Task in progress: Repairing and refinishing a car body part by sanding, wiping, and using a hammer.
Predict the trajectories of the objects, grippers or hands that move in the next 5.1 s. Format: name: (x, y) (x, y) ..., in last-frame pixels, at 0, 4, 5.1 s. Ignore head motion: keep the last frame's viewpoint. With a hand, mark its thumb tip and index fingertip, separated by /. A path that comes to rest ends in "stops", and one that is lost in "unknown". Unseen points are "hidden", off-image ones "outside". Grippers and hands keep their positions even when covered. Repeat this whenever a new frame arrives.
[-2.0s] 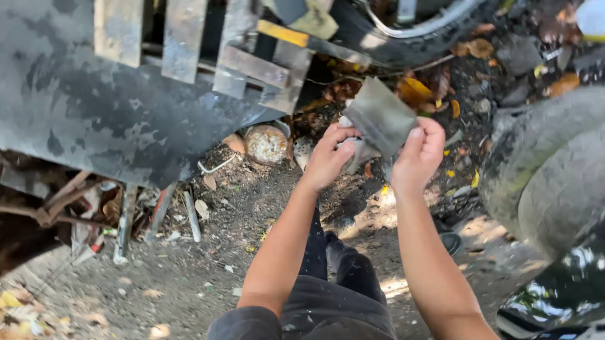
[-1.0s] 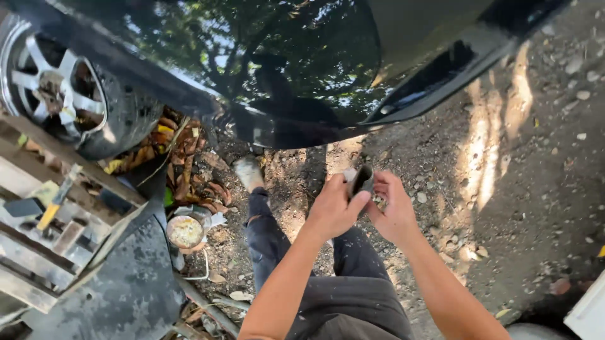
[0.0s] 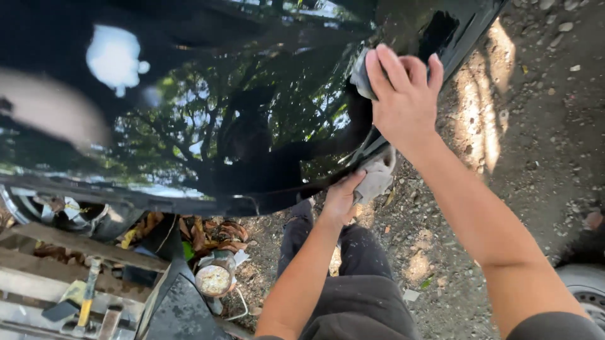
gray sandpaper sheet: (367, 74) (361, 39) (385, 22)
right hand: (388, 84)/(385, 50) (348, 60)/(364, 23) (369, 53)/(381, 22)

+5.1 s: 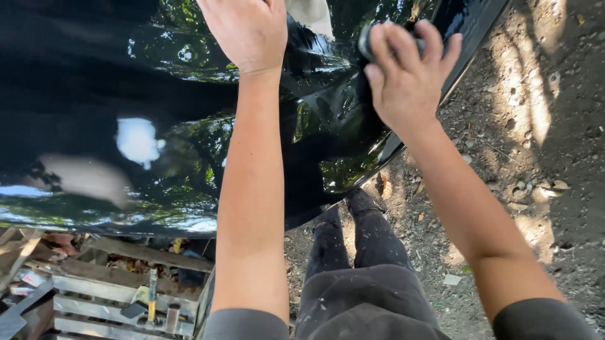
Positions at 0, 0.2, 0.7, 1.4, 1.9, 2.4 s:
gray sandpaper sheet: (376, 43) (357, 44) (366, 74) (381, 75) (401, 71) (400, 72)
right hand: (364, 77)/(371, 45) (357, 77)/(361, 41) (374, 87)/(380, 55) (376, 100)/(384, 71) (382, 104)/(389, 80) (388, 105)/(393, 79)

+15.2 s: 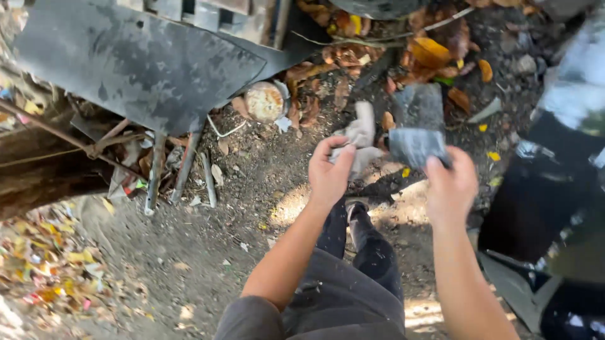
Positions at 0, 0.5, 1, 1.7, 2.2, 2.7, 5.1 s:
gray sandpaper sheet: (419, 148) outside stops
light gray rag: (357, 142) (265, 137) (372, 208) outside outside outside hidden
left hand: (351, 149)/(349, 141) (261, 138)/(258, 136) (374, 218)/(371, 198) outside outside unknown
right hand: (432, 161)/(442, 149) (280, 20)/(289, 12) (385, 197)/(372, 189) outside/(500, 334) outside/(572, 332) outside/(574, 330) outside/(597, 167)

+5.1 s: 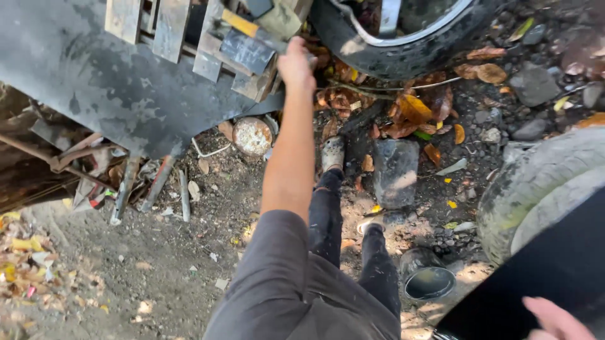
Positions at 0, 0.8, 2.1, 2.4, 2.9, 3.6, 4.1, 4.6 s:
light gray rag: hidden outside outside outside outside outside (407, 258) outside
yellow-handled hammer: (255, 31) outside outside outside outside outside outside outside
left hand: (298, 36)/(302, 44) outside outside outside outside outside (396, 264)/(407, 253) outside
right hand: (524, 327)/(519, 309) outside outside outside outside outside outside outside

